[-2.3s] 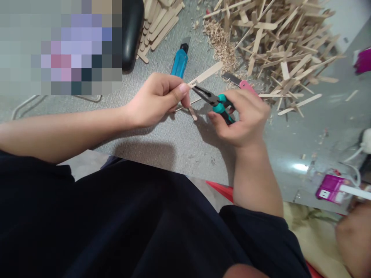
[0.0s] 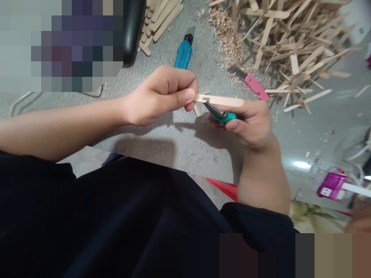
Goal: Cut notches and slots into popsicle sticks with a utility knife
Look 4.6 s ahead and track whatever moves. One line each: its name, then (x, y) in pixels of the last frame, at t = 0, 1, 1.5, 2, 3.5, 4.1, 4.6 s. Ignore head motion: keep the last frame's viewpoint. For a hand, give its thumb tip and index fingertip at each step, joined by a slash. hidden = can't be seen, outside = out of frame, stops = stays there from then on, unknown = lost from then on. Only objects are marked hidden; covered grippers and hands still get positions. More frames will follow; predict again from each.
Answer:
teal-handled needle-nose pliers: (224, 117) (226, 112) (222, 112) (227, 110) (221, 114) (223, 107) (221, 113)
notched wooden popsicle stick: (209, 99) (206, 95) (198, 98) (201, 91) (201, 100) (204, 92) (199, 101)
left hand: (216, 102)/(184, 111) (204, 99)/(194, 108) (197, 95)/(184, 103) (172, 49)/(145, 21) (215, 96)/(182, 113) (217, 93)/(189, 107) (208, 99)/(183, 102)
right hand: (218, 127)/(207, 120) (215, 124)/(211, 115) (212, 122)/(208, 115) (217, 121)/(213, 113) (214, 125)/(205, 120) (214, 118)/(206, 112) (215, 124)/(206, 118)

